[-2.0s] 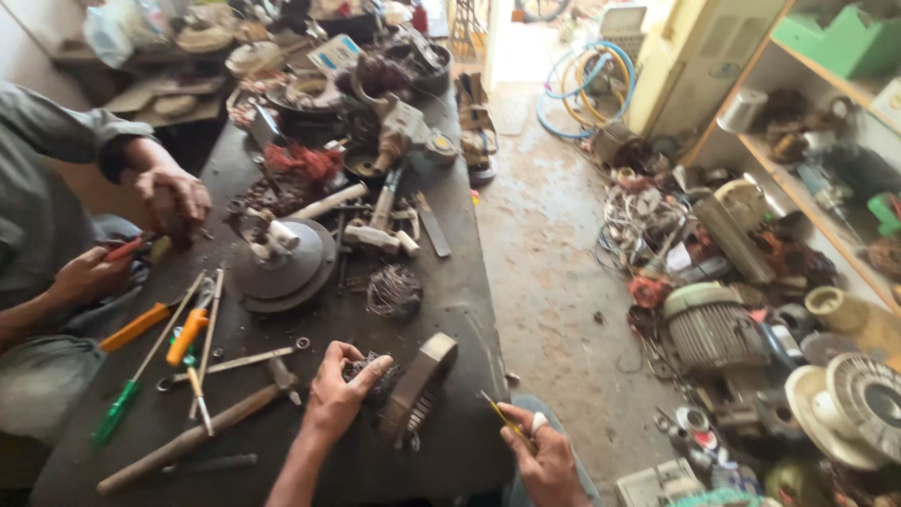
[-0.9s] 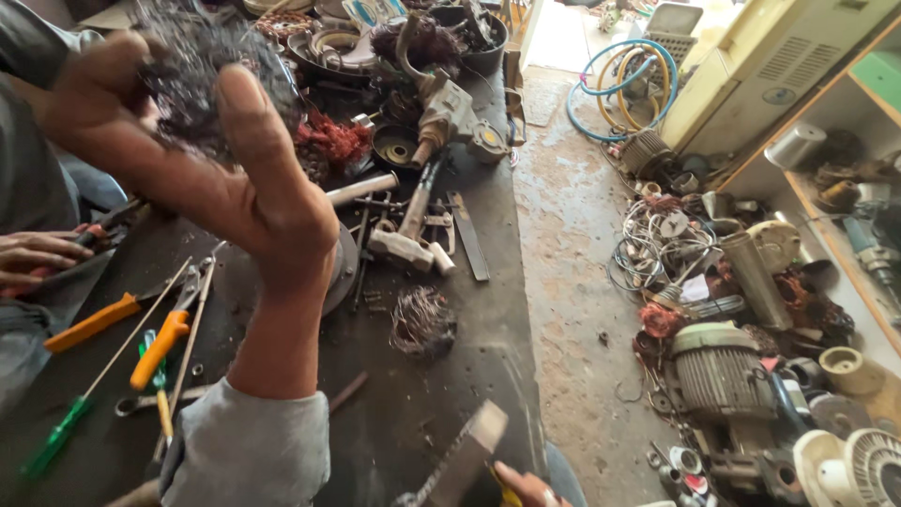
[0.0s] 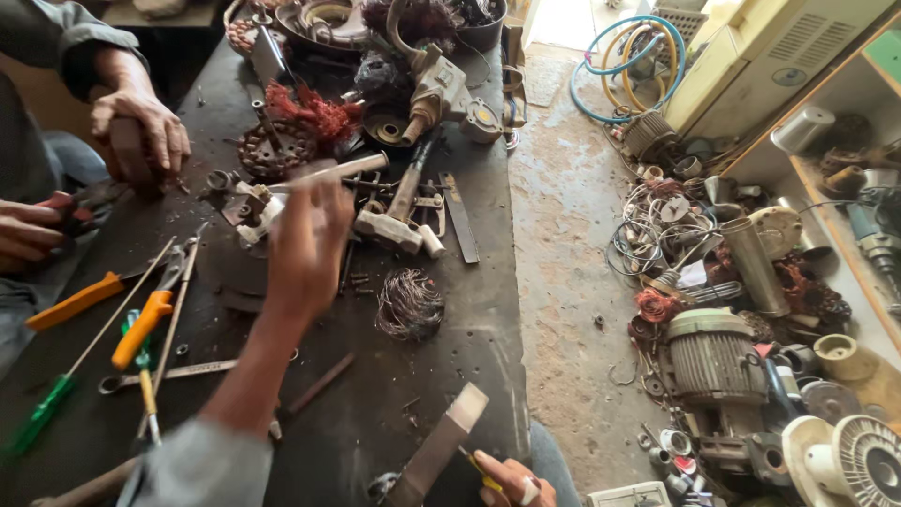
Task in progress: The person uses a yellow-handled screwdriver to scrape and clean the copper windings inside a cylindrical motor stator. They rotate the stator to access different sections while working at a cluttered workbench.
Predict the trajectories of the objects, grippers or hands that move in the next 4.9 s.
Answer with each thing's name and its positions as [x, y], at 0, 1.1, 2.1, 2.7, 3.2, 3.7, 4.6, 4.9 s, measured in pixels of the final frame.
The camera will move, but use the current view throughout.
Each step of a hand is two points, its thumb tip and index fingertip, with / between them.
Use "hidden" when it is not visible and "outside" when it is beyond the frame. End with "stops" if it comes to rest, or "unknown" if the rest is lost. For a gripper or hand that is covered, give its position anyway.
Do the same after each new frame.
cylindrical motor stator: [434, 451] [432, 445] [441, 453] [394, 481] [343, 491] [382, 465] [430, 444] [442, 439]
small yellow-handled screwdriver: [486, 476] outside outside outside [398, 408] [661, 382] outside outside
left hand: [336, 197]/[336, 180] [419, 495]/[408, 458] outside/[447, 469] outside outside outside [439, 454]/[435, 429] [470, 446]/[453, 424]
right hand: [486, 483]/[486, 454] outside outside outside [405, 427]/[407, 409] [646, 394]/[652, 370] outside/[482, 500] outside/[473, 486]

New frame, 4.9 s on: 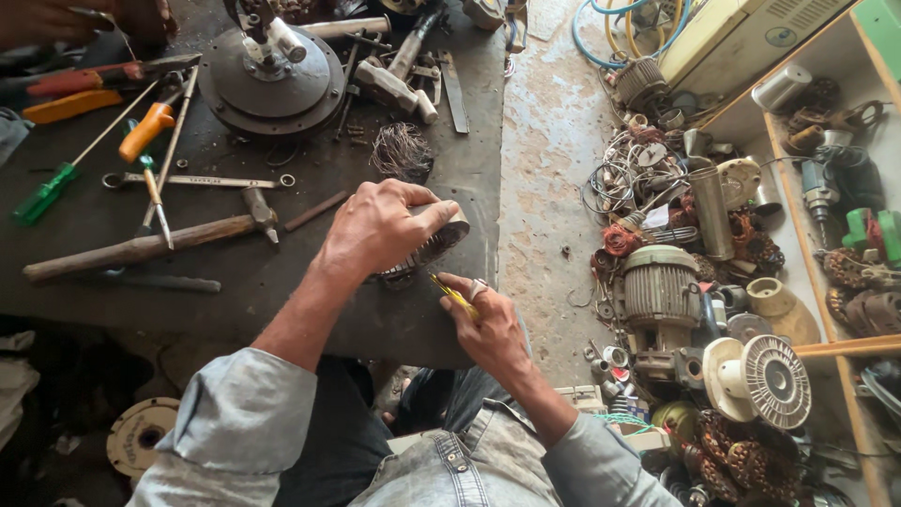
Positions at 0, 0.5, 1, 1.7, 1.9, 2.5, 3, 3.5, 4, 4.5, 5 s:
cylindrical motor stator: [420, 242] [428, 244] [430, 241] [433, 233] [433, 233] [439, 222] [386, 223] [374, 206] [375, 200] [373, 221] [363, 210]
small yellow-handled screwdriver: [453, 294] [443, 288] [436, 279] [448, 283] [451, 277] [435, 268] [423, 273] [424, 263] [427, 250] [410, 259] [406, 264]
left hand: [451, 207]/[436, 205] [456, 208]/[441, 208] [458, 209]/[442, 207] [457, 201]/[447, 202] [456, 202]/[446, 201] [460, 193]/[450, 195] [403, 173]/[404, 179] [376, 142]/[387, 163] [363, 132]/[373, 160] [377, 157]/[382, 180] [360, 140]/[365, 164]
right hand: [446, 298]/[443, 273] [450, 299]/[443, 279] [449, 297]/[438, 275] [448, 287]/[441, 277] [450, 281]/[443, 271] [448, 276]/[442, 269] [434, 278]/[428, 273] [435, 268]/[426, 266] [434, 252]/[429, 252] [423, 268]/[437, 270] [419, 269]/[420, 270]

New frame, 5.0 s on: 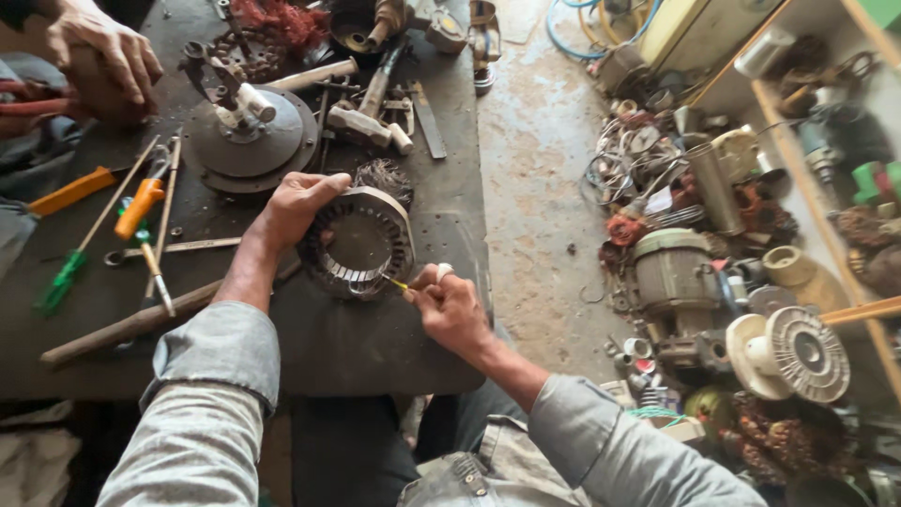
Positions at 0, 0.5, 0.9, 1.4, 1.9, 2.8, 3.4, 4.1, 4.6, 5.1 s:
cylindrical motor stator: [356, 244] [360, 260] [395, 280] [387, 273] [376, 277] [371, 276] [373, 278] [367, 269] [364, 260] [360, 261]
small yellow-handled screwdriver: [403, 287] [398, 298] [409, 304] [398, 307] [433, 308] [435, 308] [441, 305] [422, 298] [428, 292] [417, 290]
left hand: [342, 180]/[351, 201] [348, 199]/[355, 222] [380, 255]/[382, 259] [364, 250]/[367, 240] [367, 256]/[391, 253] [359, 252]/[379, 268] [359, 259]/[383, 255] [350, 241]/[375, 244] [346, 223]/[370, 245] [334, 225]/[363, 240]
right hand: [416, 290]/[417, 291] [406, 304]/[409, 309] [416, 300]/[415, 310] [405, 309]/[405, 315] [445, 316]/[440, 318] [434, 315]/[428, 300] [440, 312]/[430, 298] [431, 313]/[424, 294] [431, 296]/[426, 288] [429, 290]/[422, 292]

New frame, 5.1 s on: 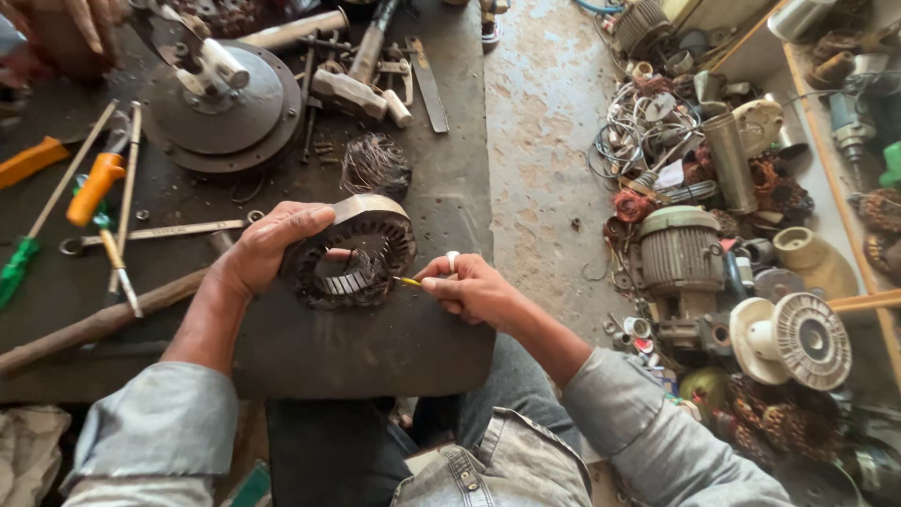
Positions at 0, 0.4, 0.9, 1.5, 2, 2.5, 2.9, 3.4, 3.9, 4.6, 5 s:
cylindrical motor stator: [351, 252] [338, 252] [380, 287] [373, 278] [377, 283] [373, 286] [373, 285] [374, 285] [368, 280] [353, 269] [334, 256]
small yellow-handled screwdriver: [414, 282] [403, 288] [371, 330] [441, 332] [432, 331] [446, 320] [433, 313] [427, 305] [421, 300] [413, 294] [398, 297]
left hand: [321, 212]/[354, 228] [291, 208]/[334, 216] [368, 275]/[390, 258] [359, 258]/[385, 266] [354, 259]/[374, 278] [350, 261]/[363, 297] [353, 260]/[360, 299] [355, 264]/[370, 282] [352, 257]/[386, 234] [323, 228]/[353, 230] [283, 196]/[315, 230]
right hand: [427, 282]/[419, 283] [415, 293]/[406, 284] [392, 327]/[376, 317] [454, 345]/[444, 336] [444, 343]/[436, 334] [437, 323]/[434, 301] [433, 325]/[430, 302] [434, 322]/[430, 306] [443, 313]/[443, 312] [421, 297]/[426, 295] [408, 301]/[397, 307]

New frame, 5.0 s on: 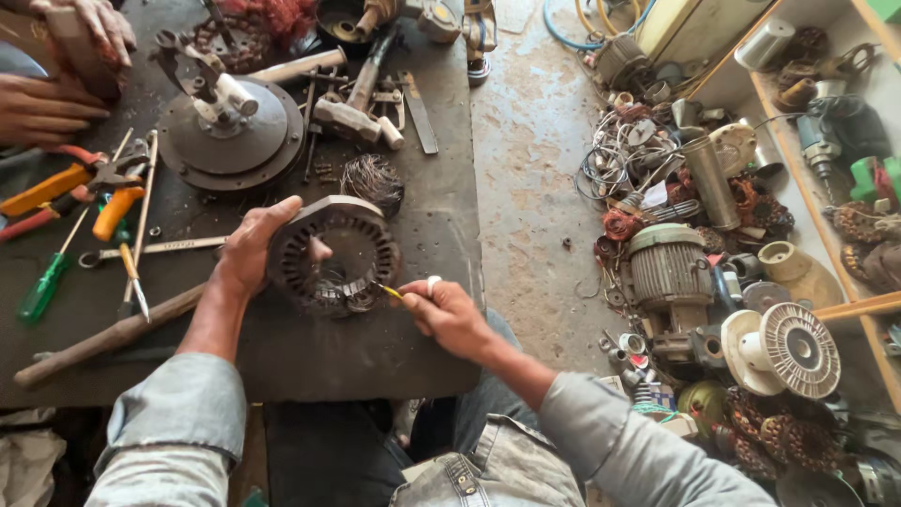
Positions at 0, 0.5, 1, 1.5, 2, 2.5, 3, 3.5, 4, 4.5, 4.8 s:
cylindrical motor stator: [335, 256] [338, 245] [381, 261] [378, 284] [360, 289] [371, 300] [384, 298] [380, 296] [381, 291] [378, 286] [376, 284]
small yellow-handled screwdriver: [396, 294] [390, 281] [402, 285] [402, 307] [398, 325] [416, 317] [392, 308] [417, 325] [404, 312] [407, 310] [410, 308]
left hand: [289, 201]/[318, 233] [290, 201]/[315, 223] [364, 243]/[369, 249] [355, 267]/[364, 271] [329, 247]/[345, 267] [341, 274]/[357, 284] [355, 281]/[371, 285] [353, 272]/[378, 268] [356, 270]/[379, 270] [354, 254]/[344, 284] [349, 250]/[340, 275]
right hand: [405, 298]/[395, 304] [399, 289]/[399, 279] [403, 292]/[408, 282] [413, 315]/[413, 309] [404, 333]/[403, 324] [410, 324]/[411, 306] [393, 317]/[385, 319] [426, 333]/[423, 323] [412, 315]/[400, 318] [415, 321]/[403, 316] [421, 317]/[412, 313]

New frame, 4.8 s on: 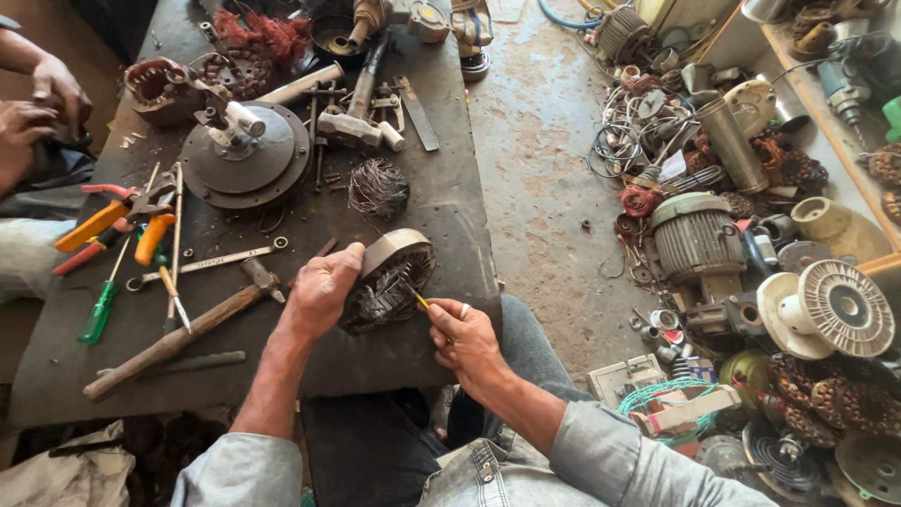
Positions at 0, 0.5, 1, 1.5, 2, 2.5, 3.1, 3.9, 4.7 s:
cylindrical motor stator: [387, 280] [410, 281] [408, 281] [404, 283] [421, 273] [399, 271] stops
small yellow-handled screwdriver: [422, 301] [426, 299] [418, 304] [422, 302] [430, 298] [438, 293] [416, 277] [417, 291] [428, 286]
left hand: [358, 251]/[353, 276] [383, 262]/[382, 286] [383, 262]/[376, 296] [373, 258]/[382, 276] [401, 271]/[394, 298] [386, 254]/[399, 250] [389, 255]/[405, 255] [375, 250]/[402, 254] [378, 250]/[401, 267]
right hand: [433, 308]/[424, 306] [432, 306]/[422, 304] [420, 315]/[413, 302] [428, 307]/[419, 302] [416, 297]/[412, 295] [448, 307]/[442, 293] [420, 282]/[431, 274] [417, 304]/[421, 291] [436, 291]/[434, 295]

